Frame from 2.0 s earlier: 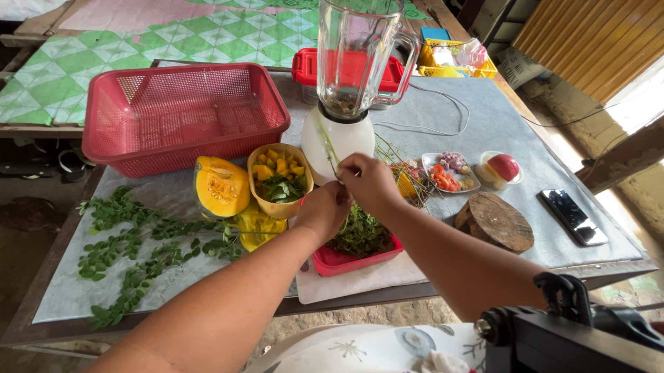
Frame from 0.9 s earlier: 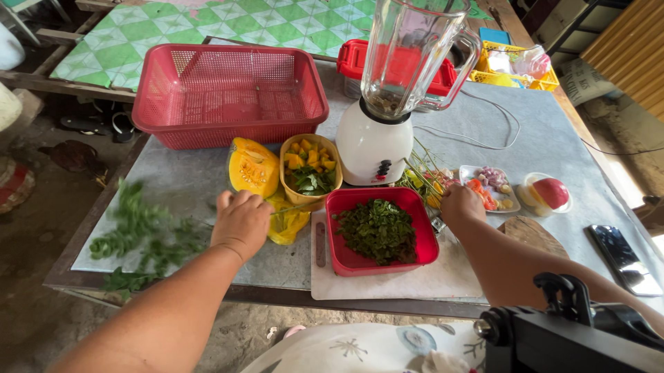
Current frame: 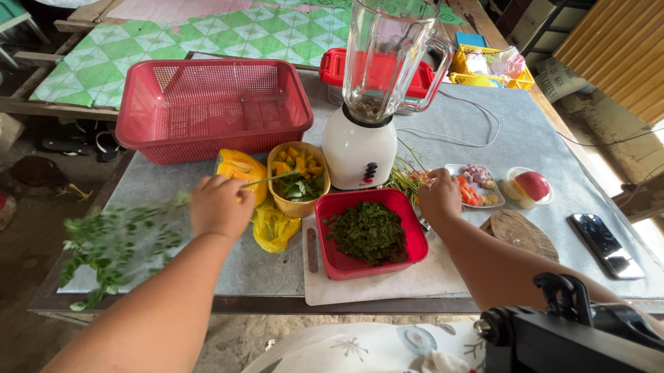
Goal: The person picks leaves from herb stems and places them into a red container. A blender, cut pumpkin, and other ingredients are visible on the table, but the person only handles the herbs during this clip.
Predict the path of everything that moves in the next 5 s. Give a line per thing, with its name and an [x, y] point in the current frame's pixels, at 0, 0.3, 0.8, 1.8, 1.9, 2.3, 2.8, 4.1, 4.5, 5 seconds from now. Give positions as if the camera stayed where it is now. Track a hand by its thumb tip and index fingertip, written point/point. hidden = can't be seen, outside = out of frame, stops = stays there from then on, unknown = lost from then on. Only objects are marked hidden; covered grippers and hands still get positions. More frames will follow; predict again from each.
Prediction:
leafy herb branch with long stem: [156, 220] [216, 236] [340, 200] [320, 210] [324, 207] [316, 200] [310, 204] [306, 141] [238, 110] [336, 164]
left hand: [244, 191]/[245, 188] [328, 184]/[328, 187] [358, 181]/[356, 183] [355, 167]/[347, 165] [359, 167]/[351, 164] [342, 163]/[332, 162] [352, 149]/[341, 145] [303, 140]/[300, 143] [239, 104]/[246, 110] [334, 136]/[339, 143]
right hand: [426, 186]/[433, 175] [343, 208]/[343, 204] [353, 189]/[360, 189] [347, 178]/[349, 176] [349, 173]/[355, 177] [357, 192]/[364, 195] [341, 206]/[346, 204] [352, 185]/[357, 187] [359, 195]/[362, 197] [339, 145]/[345, 144]

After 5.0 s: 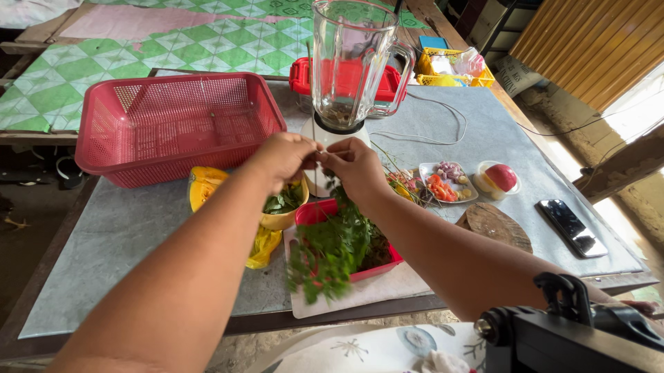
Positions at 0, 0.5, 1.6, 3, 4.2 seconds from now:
leafy herb branch with long stem: [320, 171] [290, 177] [300, 197] [239, 153] [259, 146]
left hand: [314, 144]/[320, 150] [284, 160]/[286, 164] [299, 179]/[299, 182] [270, 158]/[267, 168] [300, 162]/[297, 170]
right hand: [321, 152]/[326, 150] [330, 191]/[335, 191] [320, 200]/[325, 201] [341, 207]/[347, 202] [333, 185]/[336, 186]

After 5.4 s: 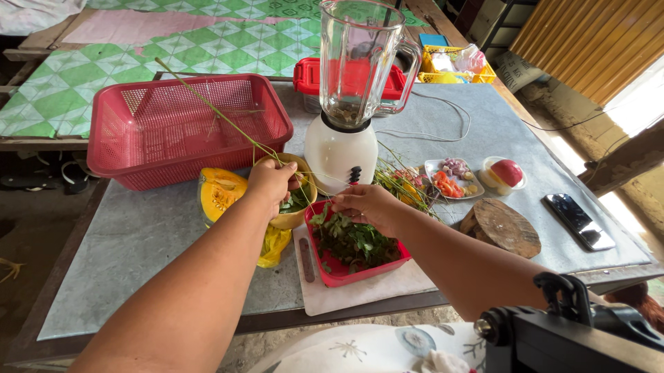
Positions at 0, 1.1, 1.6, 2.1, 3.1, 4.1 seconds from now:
leafy herb branch with long stem: [254, 143] [242, 133] [241, 139] [253, 142] [363, 94] [414, 152]
left hand: [293, 164]/[292, 171] [286, 154]/[284, 160] [289, 156]/[289, 161] [298, 157]/[298, 161] [422, 133]/[412, 144] [399, 201]/[397, 200]
right hand: [337, 197]/[336, 200] [345, 199]/[347, 200] [330, 199]/[332, 197] [346, 188]/[350, 187] [424, 151]/[425, 144] [472, 173]/[475, 172]

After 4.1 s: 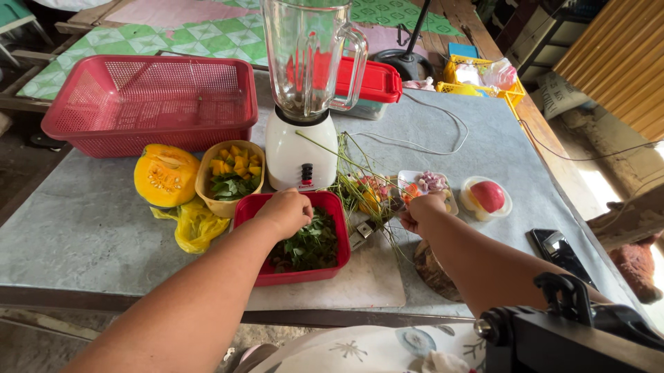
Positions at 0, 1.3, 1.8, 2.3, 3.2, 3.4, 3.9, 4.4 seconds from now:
small herb sprig: hidden [312, 200] [285, 203] [268, 206] [268, 204] [271, 206] [282, 206] [283, 199]
left hand: [308, 221]/[307, 219] [295, 194]/[296, 194] [282, 201]/[285, 199] [265, 201]/[270, 209] [271, 212]/[272, 211] [275, 212]/[274, 214] [281, 207]/[280, 212] [283, 203]/[280, 209]
right hand: [416, 202]/[421, 201] [334, 191]/[338, 209] [289, 195]/[290, 197] [273, 208]/[276, 203] [264, 206]/[269, 209] [266, 208]/[273, 211] [281, 213]/[287, 211] [275, 210]/[281, 196]

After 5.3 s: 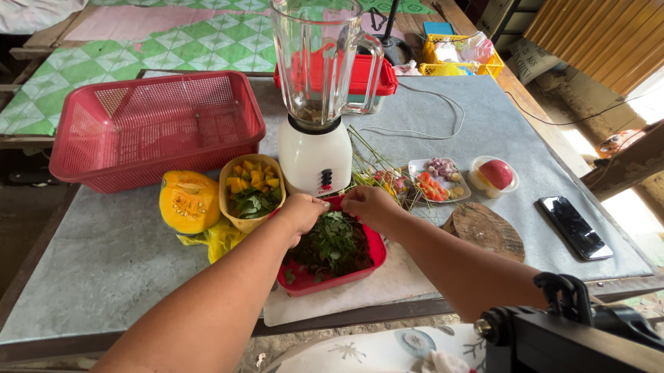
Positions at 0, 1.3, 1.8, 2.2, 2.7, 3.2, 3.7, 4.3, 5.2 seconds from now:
small herb sprig: [334, 198] [324, 206] [326, 203] [323, 203] [318, 205] [322, 202] [392, 190] hidden hidden
left hand: [328, 205]/[327, 209] [328, 211]/[331, 214] [326, 203]/[324, 209] [320, 203]/[317, 209] [313, 204]/[312, 210] [315, 205]/[314, 211] [318, 225]/[313, 222] [322, 241]/[323, 241] [333, 223]/[327, 224]
right hand: [342, 204]/[343, 207] [327, 201]/[329, 202] [329, 205]/[330, 206] [328, 205]/[330, 206] [322, 216]/[320, 204] [332, 208]/[335, 208] [393, 202]/[397, 190] [348, 230]/[344, 233] [333, 210]/[333, 217]

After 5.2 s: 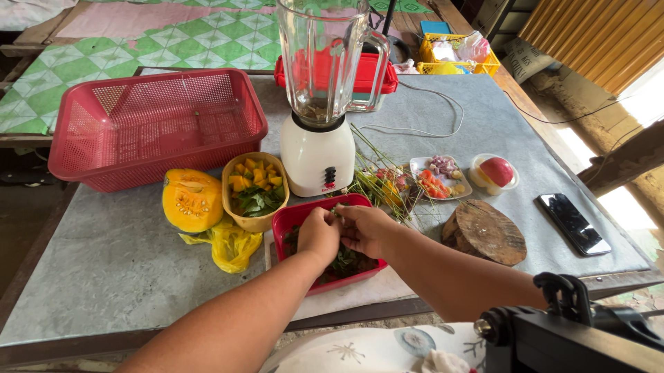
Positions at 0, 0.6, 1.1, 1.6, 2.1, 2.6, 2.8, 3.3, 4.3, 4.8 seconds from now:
small herb sprig: [335, 213] [332, 217] [325, 216] [328, 215] [324, 218] [326, 216] [324, 212] [379, 178] hidden hidden
left hand: [340, 220]/[333, 221] [334, 221]/[339, 221] [321, 208]/[325, 212] [325, 211]/[323, 215] [325, 211]/[323, 216] [313, 208]/[312, 212] [320, 207]/[319, 212] [320, 223]/[323, 217] [332, 224]/[326, 221] [333, 221]/[324, 211]
right hand: [340, 207]/[340, 214] [333, 215]/[333, 212] [334, 212]/[331, 209] [336, 212]/[332, 211] [328, 213]/[331, 213] [334, 217]/[338, 215] [328, 219]/[331, 211] [377, 186]/[382, 189] [343, 220]/[343, 217] [335, 205]/[338, 209]

